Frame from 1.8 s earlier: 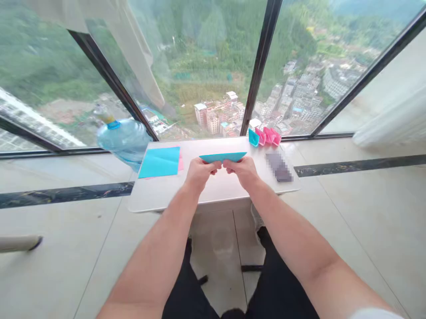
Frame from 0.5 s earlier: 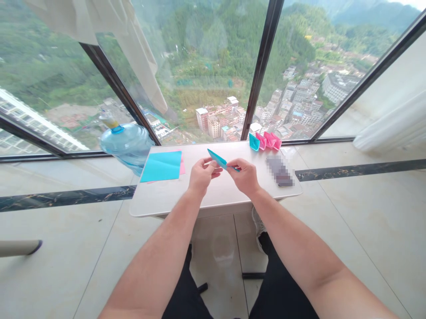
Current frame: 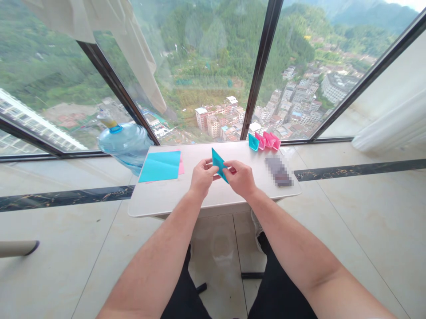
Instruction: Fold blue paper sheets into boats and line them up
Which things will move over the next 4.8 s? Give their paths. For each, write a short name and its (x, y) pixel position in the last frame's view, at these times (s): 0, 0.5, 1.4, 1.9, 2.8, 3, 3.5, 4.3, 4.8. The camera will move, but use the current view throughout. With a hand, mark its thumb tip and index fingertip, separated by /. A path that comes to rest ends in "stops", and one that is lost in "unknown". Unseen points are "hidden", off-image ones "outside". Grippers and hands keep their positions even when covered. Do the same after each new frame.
blue paper boat: (219, 164) (220, 163) (217, 169) (217, 169) (207, 166) (208, 167) (227, 152) (244, 141) (243, 141)
left hand: (221, 167)/(217, 160) (225, 165)/(223, 165) (217, 163)/(212, 165) (213, 165)/(212, 163) (205, 158)/(203, 159) (206, 158)/(205, 160) (223, 171)/(219, 166) (227, 186)/(225, 178) (226, 186)/(225, 178)
right hand: (225, 170)/(222, 165) (224, 171)/(219, 171) (224, 177)/(221, 175) (224, 177)/(221, 175) (219, 179)/(218, 181) (220, 180)/(219, 183) (236, 165)/(234, 169) (250, 150)/(250, 152) (248, 150)/(248, 151)

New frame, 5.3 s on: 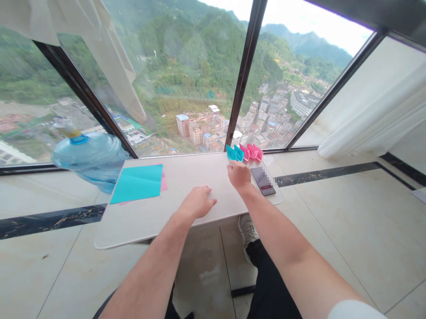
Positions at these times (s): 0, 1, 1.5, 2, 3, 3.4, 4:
blue paper sheet: (138, 183) (139, 181) (137, 185) (136, 184) (207, 186) (204, 182) (210, 174)
left hand: (214, 200)/(212, 192) (157, 190)/(151, 187) (132, 189)/(113, 190) (129, 188)/(115, 188) (196, 183)/(192, 186) (194, 183)/(187, 183) (190, 177)/(189, 174)
right hand: (229, 166)/(229, 167) (207, 200)/(211, 205) (208, 196)/(212, 201) (207, 197)/(210, 202) (224, 185)/(227, 187) (226, 183)/(224, 177) (227, 174)/(228, 180)

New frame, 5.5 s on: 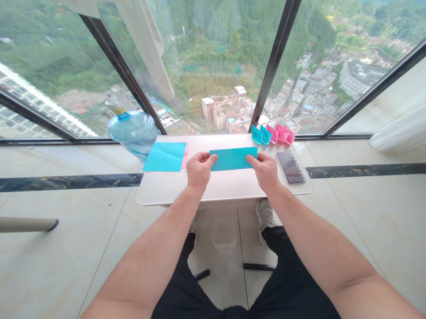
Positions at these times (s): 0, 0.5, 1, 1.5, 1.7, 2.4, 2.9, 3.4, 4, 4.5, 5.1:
blue paper sheet: (233, 159) (233, 158) (233, 159) (246, 187) (247, 188) (242, 171) (235, 172) (229, 172) (229, 178) (228, 181) (233, 170)
left hand: (217, 155)/(212, 155) (217, 155)/(212, 156) (217, 155)/(212, 156) (237, 172)/(234, 173) (238, 173)/(236, 174) (223, 153)/(222, 157) (233, 154)/(229, 160) (229, 154)/(225, 161) (232, 159)/(230, 165) (236, 163)/(232, 171) (229, 163)/(228, 168)
right hand: (247, 156)/(250, 162) (247, 156)/(250, 162) (247, 156)/(250, 163) (236, 167)/(235, 168) (236, 167)/(237, 170) (249, 150)/(251, 152) (243, 151)/(245, 154) (238, 155)/(240, 155) (238, 155)/(238, 160) (235, 160)/(235, 163) (242, 153)/(242, 157)

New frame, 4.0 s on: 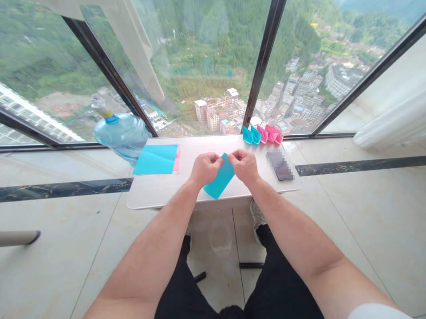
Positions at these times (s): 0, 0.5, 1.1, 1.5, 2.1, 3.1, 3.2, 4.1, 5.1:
blue paper sheet: (220, 178) (220, 181) (224, 171) (232, 163) (226, 171) (223, 178) stops
left hand: (223, 159)/(221, 165) (226, 163)/(223, 171) (220, 163)/(219, 169) (208, 162)/(208, 167) (220, 163)/(222, 166) (217, 177)/(223, 173) (217, 176)/(221, 174) (224, 178)/(222, 175) (223, 178)/(222, 175)
right hand: (228, 155)/(229, 160) (225, 160)/(226, 163) (232, 153)/(233, 157) (246, 145)/(248, 150) (232, 155)/(233, 155) (228, 172)/(224, 171) (229, 173)/(223, 173) (230, 178)/(225, 179) (232, 180)/(225, 180)

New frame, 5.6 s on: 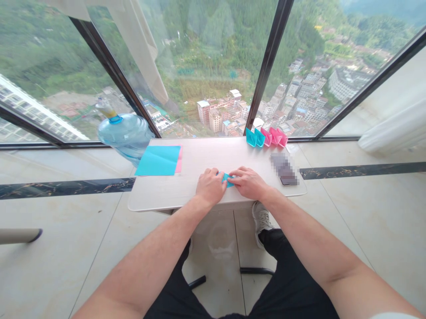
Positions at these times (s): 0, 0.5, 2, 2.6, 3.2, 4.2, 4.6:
left hand: (226, 181)/(224, 177) (226, 181)/(225, 176) (226, 181)/(225, 175) (214, 180)/(213, 183) (215, 180)/(223, 175) (222, 180)/(221, 179) (223, 181)/(223, 178)
right hand: (234, 183)/(228, 183) (235, 183)/(227, 184) (254, 187)/(245, 189) (227, 192)/(223, 181) (232, 196)/(226, 186) (234, 184)/(235, 179) (243, 178)/(242, 170)

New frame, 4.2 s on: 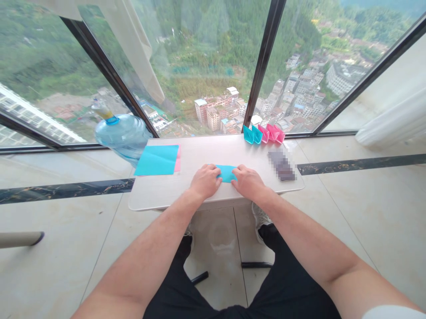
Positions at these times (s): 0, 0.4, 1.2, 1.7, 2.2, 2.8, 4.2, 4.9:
left hand: (220, 178)/(220, 177) (222, 178)/(221, 175) (221, 174)/(220, 174) (222, 173)/(219, 172) (222, 175)/(219, 172) (225, 181)/(226, 176) (226, 187)/(232, 175) (226, 188)/(233, 176)
right hand: (233, 181)/(234, 176) (241, 175)/(240, 168) (238, 170)/(238, 169) (240, 176)/(228, 169) (234, 176)/(229, 181) (235, 167)/(234, 169) stops

